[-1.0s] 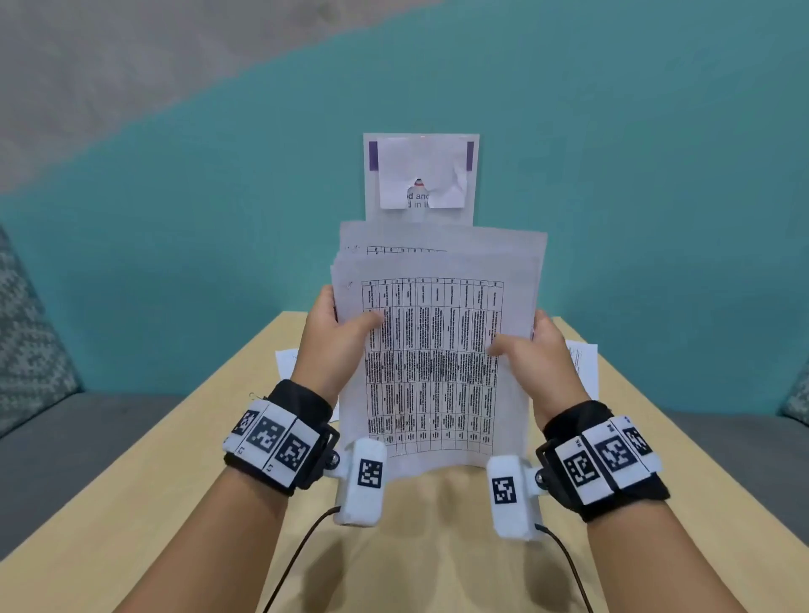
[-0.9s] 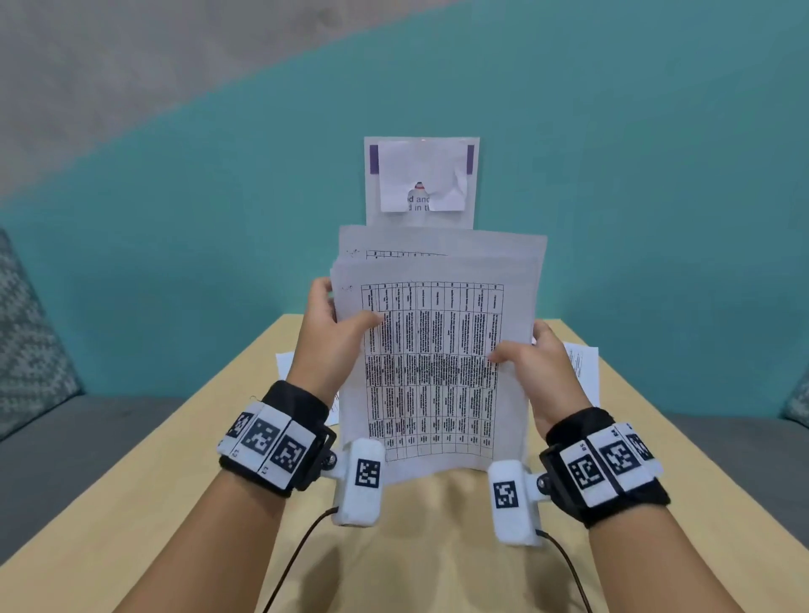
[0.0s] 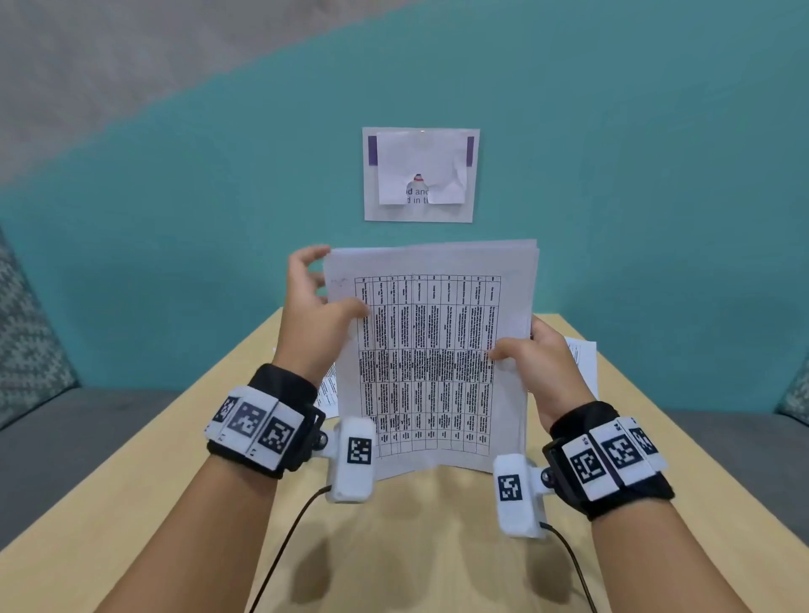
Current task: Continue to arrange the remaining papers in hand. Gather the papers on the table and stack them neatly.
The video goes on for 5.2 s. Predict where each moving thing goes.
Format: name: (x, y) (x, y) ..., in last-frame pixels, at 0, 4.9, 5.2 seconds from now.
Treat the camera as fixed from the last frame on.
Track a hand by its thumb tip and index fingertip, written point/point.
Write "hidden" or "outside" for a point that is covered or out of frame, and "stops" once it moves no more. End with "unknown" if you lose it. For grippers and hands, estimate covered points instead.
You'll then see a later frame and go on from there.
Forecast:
stack of printed papers: (430, 358) (339, 374) (342, 405)
loose printed sheets: (582, 363) (582, 363) (440, 493)
left hand: (360, 309)/(338, 252) (299, 410)/(278, 405) (293, 435)/(272, 432)
right hand: (497, 357)/(489, 330) (481, 478)/(497, 467) (508, 451)/(554, 460)

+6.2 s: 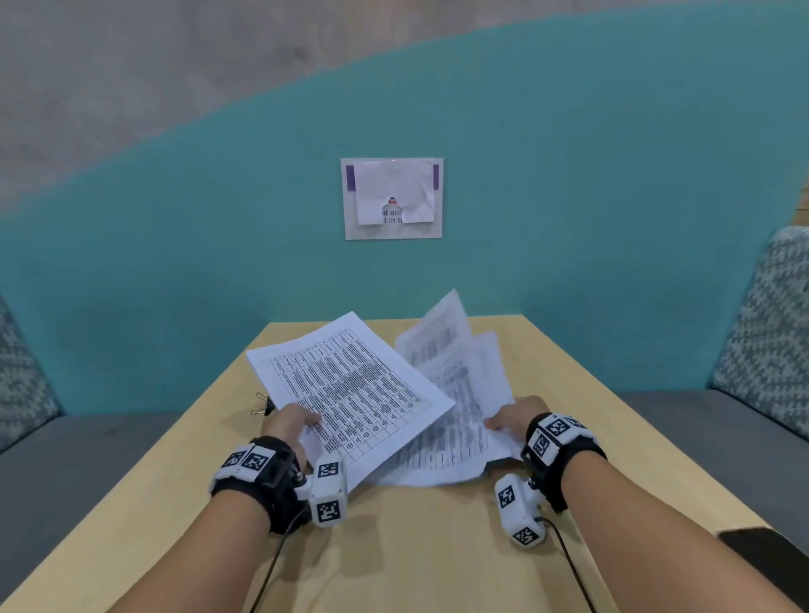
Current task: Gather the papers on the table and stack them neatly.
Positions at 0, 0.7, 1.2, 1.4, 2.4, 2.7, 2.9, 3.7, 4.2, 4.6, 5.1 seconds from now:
stack of printed papers: (348, 392) (359, 455) (405, 401) (408, 369) (413, 350) (389, 336) (364, 303) (426, 322) (414, 344) (418, 354) (415, 364)
loose printed sheets: (455, 404) (420, 376) hidden hidden hidden hidden hidden hidden hidden hidden hidden
left hand: (319, 430)/(301, 423) (315, 366)/(319, 391) (337, 409)/(344, 374) (346, 377)/(347, 343) (356, 360)/(349, 341) (340, 352)/(335, 333) (332, 337)/(322, 332) (343, 311)/(348, 312) (347, 352)/(344, 326) (349, 349)/(350, 322) (345, 339)/(345, 314)
right hand: (487, 418)/(512, 420) (473, 406)/(477, 407) (460, 412)/(450, 403) (456, 381)/(455, 370) (459, 351)/(464, 335) (459, 338)/(490, 318) (446, 320)/(457, 331) (481, 339)/(498, 324) (471, 343)/(469, 320) (481, 344)/(476, 319) (481, 340)/(476, 319)

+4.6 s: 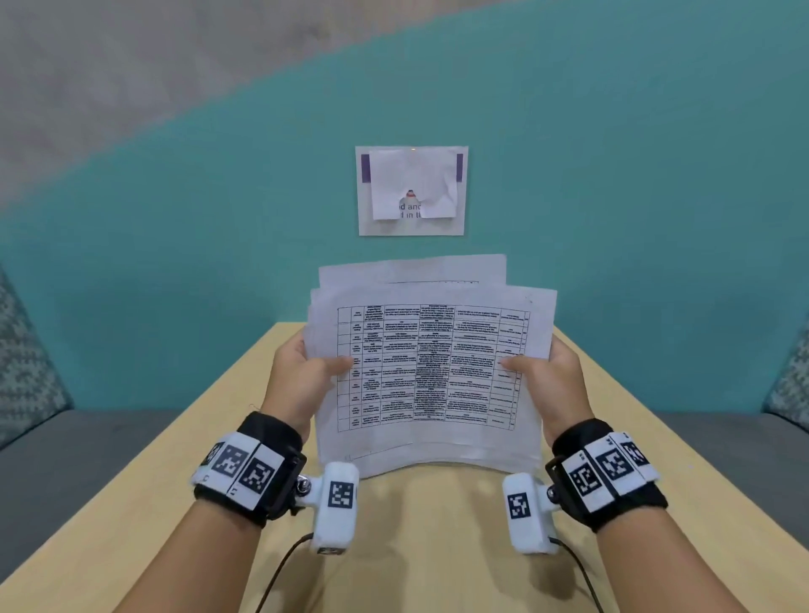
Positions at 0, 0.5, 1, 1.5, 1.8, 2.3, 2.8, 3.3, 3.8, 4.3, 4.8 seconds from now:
stack of printed papers: (430, 373) (426, 386) (423, 392) (426, 395) (425, 395) (425, 392) (423, 396) (427, 396) (426, 394) (378, 345) (271, 325)
single printed sheet: (413, 272) (410, 285) (409, 291) (412, 293) (411, 292) (407, 286) (410, 292) (417, 290) (468, 281) (523, 323) (502, 316)
left hand: (349, 364)/(350, 332) (343, 352)/(345, 322) (335, 349)/(333, 321) (321, 315)/(330, 329) (336, 319)/(336, 323) (338, 349)/(342, 328) (334, 379)/(345, 348) (337, 375)/(346, 342) (337, 356)/(343, 320) (288, 342)/(279, 314) (217, 339)/(194, 318)
right hand: (507, 364)/(502, 333) (507, 359)/(503, 334) (508, 347)/(507, 319) (530, 311)/(505, 318) (513, 319)/(506, 313) (504, 356)/(501, 334) (509, 352)/(507, 318) (504, 345)/(510, 324) (552, 293)/(551, 301) (537, 324)/(536, 317) (563, 318)/(569, 316)

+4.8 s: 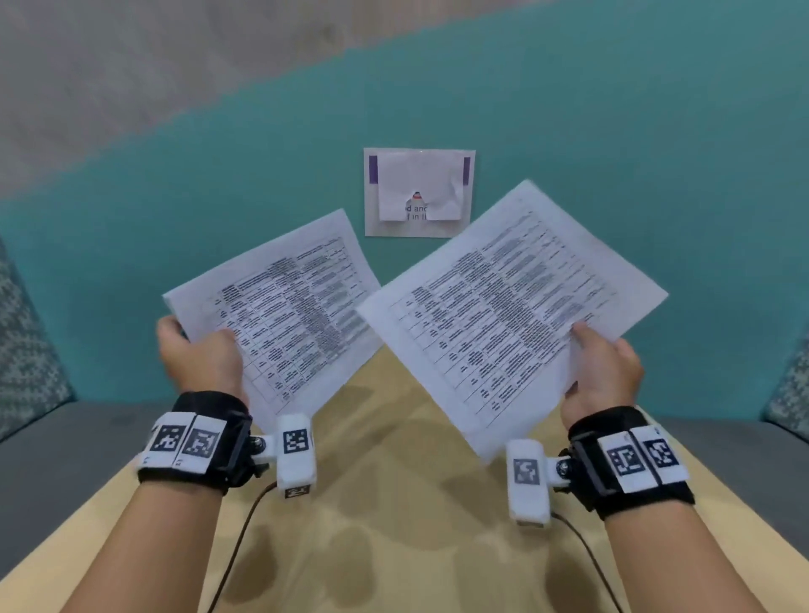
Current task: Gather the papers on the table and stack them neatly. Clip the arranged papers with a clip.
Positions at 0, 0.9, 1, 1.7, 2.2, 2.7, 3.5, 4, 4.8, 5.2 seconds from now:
stack of printed papers: (281, 322) (455, 332) (451, 348) (418, 370) (425, 368) (423, 366) (422, 357) (424, 364) (400, 369) (400, 367)
black binder clip: hidden hidden hidden (267, 414) (267, 414) (267, 414) (267, 414) (265, 413) (333, 236) (348, 233)
left hand: (228, 335)/(206, 313) (285, 281)/(329, 311) (310, 278)/(343, 308) (357, 352)/(359, 320) (363, 356)/(369, 326) (364, 368)/(366, 338) (271, 387)/(243, 399) (253, 397)/(248, 397) (342, 239)/(294, 208) (350, 239)/(295, 212)
right hand: (569, 323)/(574, 320) (507, 339)/(522, 321) (505, 332)/(517, 311) (478, 363)/(468, 337) (488, 364)/(479, 337) (476, 377)/(471, 347) (460, 357)/(463, 343) (458, 362)/(460, 348) (440, 361)/(441, 343) (440, 360)/(443, 338)

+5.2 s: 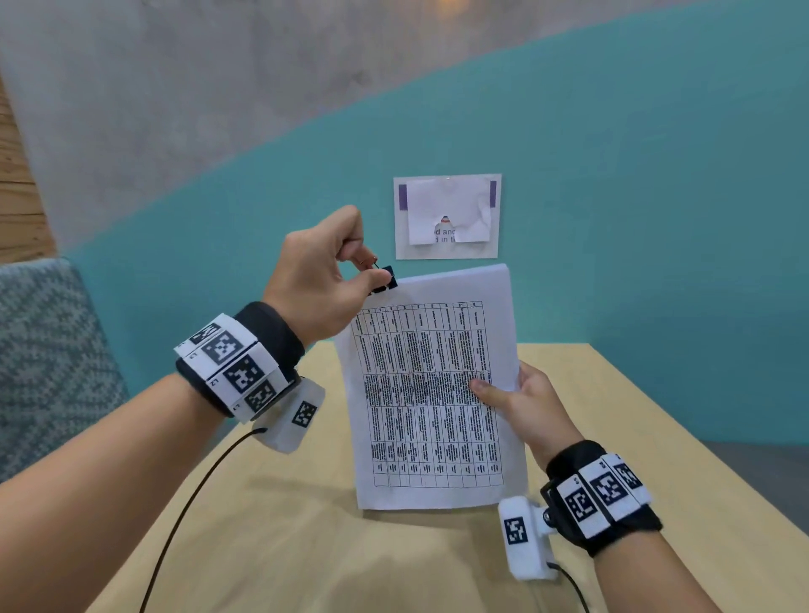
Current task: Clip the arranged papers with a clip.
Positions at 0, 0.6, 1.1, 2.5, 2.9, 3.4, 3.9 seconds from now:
stack of printed papers: (432, 389) (423, 410) (427, 411) (437, 411) (440, 425) (437, 530) (439, 558)
black binder clip: (384, 278) (385, 294) (397, 301) (401, 307) (433, 319) (425, 467) (427, 503)
left hand: (384, 272)/(337, 254) (387, 279)/(337, 242) (393, 283)/(345, 247) (416, 345)/(408, 320) (359, 408)/(351, 378) (368, 502)/(360, 462) outside/(411, 552)
right hand: (471, 382)/(473, 361) (473, 389)/(467, 368) (475, 387)/(470, 366) (483, 385)/(476, 365) (474, 415)/(484, 410) (508, 499)/(516, 466) outside/(469, 573)

